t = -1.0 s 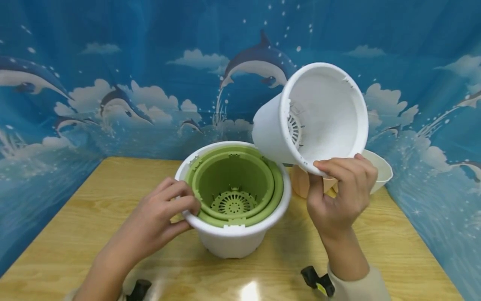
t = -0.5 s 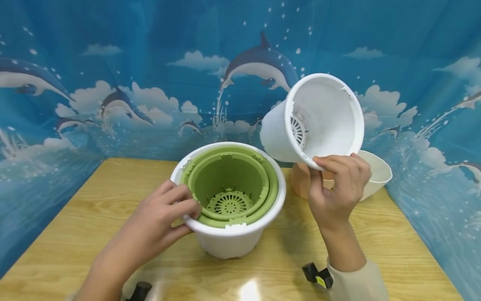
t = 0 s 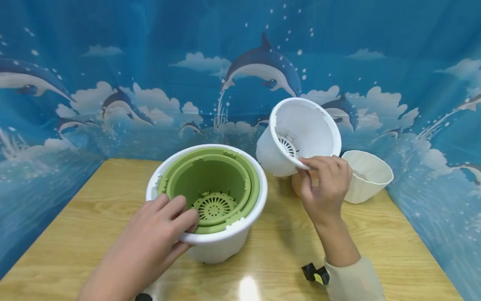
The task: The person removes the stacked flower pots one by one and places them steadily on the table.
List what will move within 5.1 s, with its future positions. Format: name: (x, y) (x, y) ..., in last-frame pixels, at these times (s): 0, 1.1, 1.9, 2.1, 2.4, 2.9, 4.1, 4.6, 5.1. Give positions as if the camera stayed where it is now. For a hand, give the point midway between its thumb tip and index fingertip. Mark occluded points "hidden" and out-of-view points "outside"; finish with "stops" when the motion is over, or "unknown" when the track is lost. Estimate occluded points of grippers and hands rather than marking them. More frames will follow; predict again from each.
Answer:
small white round flower pot: (297, 139) (272, 166) stops
green flower pot with label: (210, 191) (205, 194) (205, 194) (205, 195) (205, 195) (206, 195) (216, 200) stops
large green flower pot: (209, 197) (204, 200) (204, 200) (204, 201) (204, 200) (205, 202) (216, 206) stops
large white flower pot: (208, 207) (204, 210) (204, 210) (204, 211) (203, 210) (205, 211) (215, 215) stops
left hand: (195, 240) (193, 244) (194, 245) (194, 245) (193, 244) (191, 246) (182, 245) stops
right hand: (302, 160) (278, 177) (275, 180) (271, 176) (258, 180) (254, 197) (247, 234) (233, 233) (230, 234)

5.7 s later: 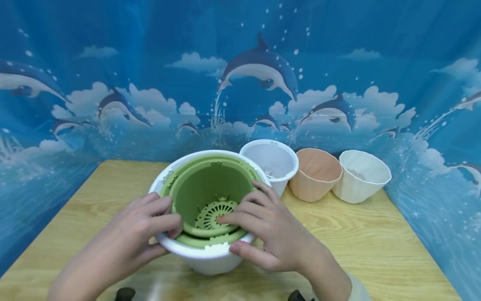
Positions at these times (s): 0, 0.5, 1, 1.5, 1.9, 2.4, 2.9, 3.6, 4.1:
green flower pot with label: (213, 199) (214, 199) (218, 195) (217, 196) (217, 194) (217, 194) (218, 193) (230, 184) (243, 171)
right hand: (224, 234) (231, 224) (239, 213) (237, 221) (240, 215) (244, 215) (245, 212) (259, 209) (278, 205)

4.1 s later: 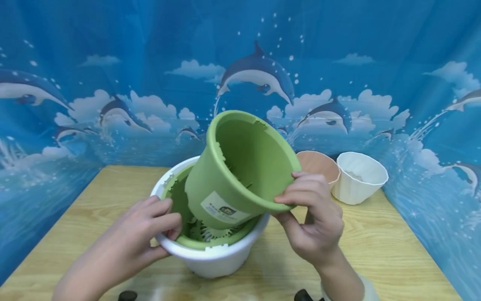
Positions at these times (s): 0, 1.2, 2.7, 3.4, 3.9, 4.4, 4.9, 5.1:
green flower pot with label: (240, 171) (263, 156) (307, 147) (327, 165) (325, 182) (329, 196) (343, 208) (349, 215)
large green flower pot: (204, 216) (204, 216) (204, 216) (214, 207) stops
right hand: (275, 204) (297, 201) (313, 189) (337, 200) (339, 203) stops

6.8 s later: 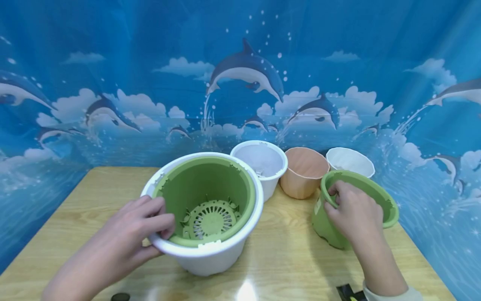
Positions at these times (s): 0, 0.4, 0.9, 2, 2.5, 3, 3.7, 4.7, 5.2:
left hand: (168, 248) (168, 247) (169, 247) (170, 247) (170, 247) (170, 246) (166, 247) (161, 243) (160, 239)
right hand: (327, 199) (322, 198) (287, 191) (223, 234) (223, 235) (223, 236) (222, 239) (220, 228) (222, 218)

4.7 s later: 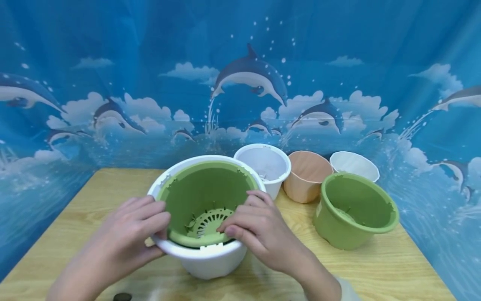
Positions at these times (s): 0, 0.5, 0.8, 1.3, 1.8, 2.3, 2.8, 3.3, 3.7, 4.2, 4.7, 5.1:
large green flower pot: (208, 204) (207, 198) (207, 196) (210, 198) (211, 198) (216, 191) (236, 167) (268, 144) (308, 153) (310, 188) (300, 206) (298, 217)
large white flower pot: (208, 219) (207, 219) (207, 219) (205, 222) (205, 222) (205, 222) (205, 219) (204, 217) (192, 215) (188, 214) stops
right hand: (223, 231) (225, 221) (231, 216) (238, 214) (235, 218) (244, 211) (270, 209) (316, 200) (339, 198) (328, 208) (310, 214) (299, 221)

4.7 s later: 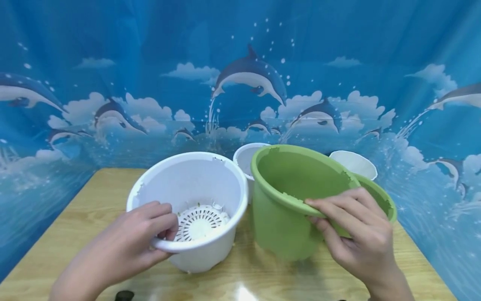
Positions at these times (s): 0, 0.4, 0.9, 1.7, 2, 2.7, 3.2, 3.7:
large green flower pot: (301, 201) (299, 213) (294, 226) (291, 230) (291, 224) (293, 220) stops
large white flower pot: (189, 211) (189, 209) (182, 206) (182, 205) (182, 206) (184, 205) (188, 204) (196, 199)
left hand: (172, 245) (172, 242) (172, 239) (173, 239) (174, 240) (181, 242) (190, 241) (198, 234)
right hand: (310, 210) (300, 217) (287, 232) (286, 261) (289, 255) (300, 252) (302, 249) (297, 249)

